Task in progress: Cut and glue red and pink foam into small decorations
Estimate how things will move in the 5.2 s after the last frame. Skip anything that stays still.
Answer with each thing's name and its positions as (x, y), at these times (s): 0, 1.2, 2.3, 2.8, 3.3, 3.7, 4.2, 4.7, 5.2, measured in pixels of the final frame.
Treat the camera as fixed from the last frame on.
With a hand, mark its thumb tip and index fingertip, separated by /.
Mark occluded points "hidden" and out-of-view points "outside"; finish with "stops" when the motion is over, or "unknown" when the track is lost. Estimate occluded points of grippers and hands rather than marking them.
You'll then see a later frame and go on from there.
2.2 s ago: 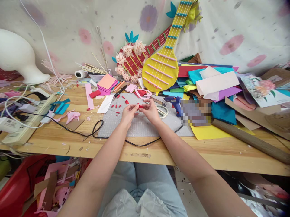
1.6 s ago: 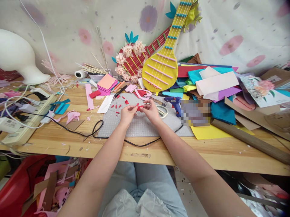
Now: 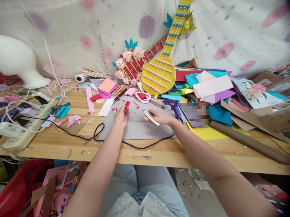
white-handled scissors: (149, 116) (149, 113) (156, 120) stops
blue hot glue gun: (174, 105) (174, 105) (163, 103) (153, 109) stops
stick with red foam tip: (127, 105) (131, 108) (136, 110) stops
left hand: (125, 105)/(125, 106) (131, 106)/(130, 107) (136, 109)/(136, 109) stops
right hand: (143, 119)/(148, 118) (149, 116)/(154, 117) (158, 106)/(158, 108) (150, 113)/(150, 111) stops

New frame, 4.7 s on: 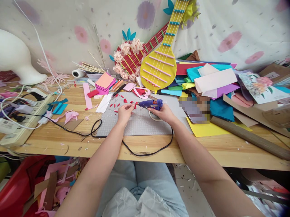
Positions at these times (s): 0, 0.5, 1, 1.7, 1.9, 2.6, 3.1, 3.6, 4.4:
blue hot glue gun: (152, 104) (151, 106) (151, 104) (174, 96) (172, 98) (172, 98) (173, 100) stops
left hand: (135, 104)/(134, 105) (135, 104)/(134, 105) (135, 105)/(135, 105) (135, 103)/(134, 104) (134, 103)/(133, 104) (135, 102)/(133, 104) (134, 103)/(134, 103) (138, 105)/(136, 105) (136, 105)/(127, 104)
right hand: (148, 109)/(148, 107) (147, 111)/(148, 108) (147, 109)/(147, 105) (169, 99)/(171, 105) (167, 101)/(170, 104) (173, 94)/(177, 89) (132, 108)/(132, 108) (135, 109)/(134, 109) (135, 109)/(133, 112)

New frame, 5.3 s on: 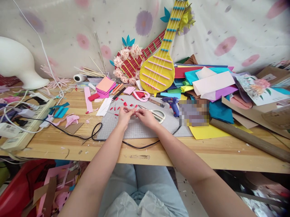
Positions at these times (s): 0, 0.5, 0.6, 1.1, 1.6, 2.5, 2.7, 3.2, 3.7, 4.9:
white-handled scissors: (156, 115) (156, 115) (156, 115) (156, 115) (150, 113) stops
stick with red foam tip: (135, 113) (134, 112) (134, 112) (135, 110) (132, 112) (128, 108) (129, 108) (129, 108) stops
right hand: (135, 113)/(135, 116) (135, 114)/(134, 115) (135, 114)/(134, 115) (137, 112)/(136, 116) (149, 111)/(150, 112) (147, 118)/(152, 113) (147, 118)/(152, 113) (147, 116)/(152, 113) stops

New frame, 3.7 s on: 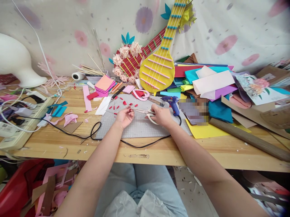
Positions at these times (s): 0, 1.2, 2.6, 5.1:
white-handled scissors: (149, 113) (149, 112) (154, 111) (161, 110)
right hand: (146, 116)/(151, 112) (147, 114)/(153, 111) (155, 113)/(157, 110) (148, 113)/(147, 114)

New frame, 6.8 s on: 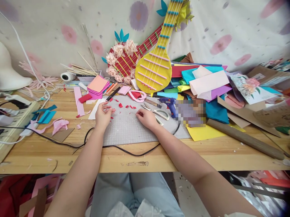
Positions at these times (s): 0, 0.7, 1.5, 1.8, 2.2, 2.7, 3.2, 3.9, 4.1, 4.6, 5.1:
bunch of red-tipped sticks: hidden hidden hidden hidden hidden hidden hidden (112, 112) (112, 112) (116, 104) (127, 106)
red foam scrap: (121, 105) (121, 105) (127, 106) (129, 106) (133, 108) (69, 127) stops
left hand: (112, 108)/(108, 103) (117, 111)/(107, 99) (126, 106)/(125, 106) (127, 106)/(130, 104) (130, 108)/(132, 109) (72, 121)/(75, 117) (107, 115)/(105, 113) (109, 115)/(109, 114) (108, 115)/(111, 113) (117, 111)/(119, 107) (129, 109)/(130, 108)
right hand: (137, 114)/(137, 115) (137, 113)/(136, 114) (141, 109)/(140, 111) (143, 108)/(142, 110) (142, 108)/(141, 110) (138, 113)/(138, 114) (137, 115)/(136, 117) (138, 116)/(137, 117) (138, 116)/(137, 117) (139, 111)/(138, 113) (131, 113)/(129, 114)

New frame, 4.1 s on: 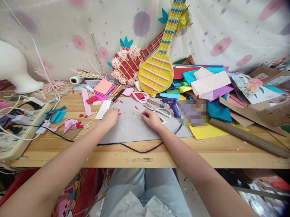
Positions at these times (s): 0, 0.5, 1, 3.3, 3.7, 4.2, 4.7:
bunch of red-tipped sticks: (118, 112) (121, 104) (131, 106) (129, 110) (129, 109) (124, 107) (103, 104)
left hand: (114, 114)/(116, 113) (122, 111)/(124, 107) (134, 109)/(135, 108) unknown
right hand: (142, 115)/(141, 116) (143, 111)/(142, 112) (135, 112)/(134, 114) (129, 111)/(132, 110) (129, 111)/(129, 108) (129, 110)/(131, 104) (120, 102)/(122, 99)

